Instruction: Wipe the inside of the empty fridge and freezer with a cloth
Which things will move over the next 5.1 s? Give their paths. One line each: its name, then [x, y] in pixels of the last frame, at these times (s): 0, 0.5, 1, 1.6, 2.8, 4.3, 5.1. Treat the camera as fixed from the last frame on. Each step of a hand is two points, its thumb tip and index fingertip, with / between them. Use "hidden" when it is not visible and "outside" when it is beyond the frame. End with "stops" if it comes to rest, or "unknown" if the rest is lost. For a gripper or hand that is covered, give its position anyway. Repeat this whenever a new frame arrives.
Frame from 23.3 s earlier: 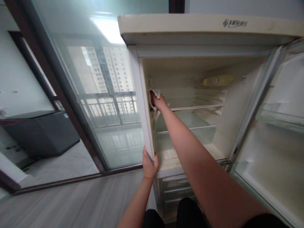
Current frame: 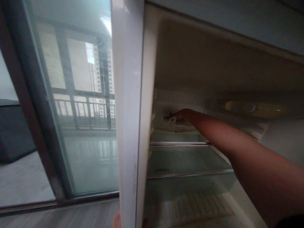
white cleaning cloth: hidden hidden [157, 134] [159, 142] [179, 145] [227, 141] [239, 143]

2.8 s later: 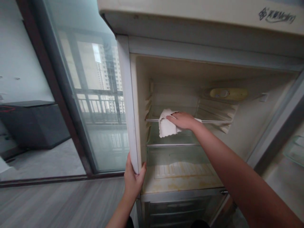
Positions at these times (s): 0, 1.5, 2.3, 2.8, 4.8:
white cleaning cloth: [168, 124] [207, 121] [219, 123] [220, 122] hidden
right hand: [166, 117]/[169, 119] [205, 120]/[204, 122] [214, 126]/[215, 124] [214, 125]/[216, 122] unknown

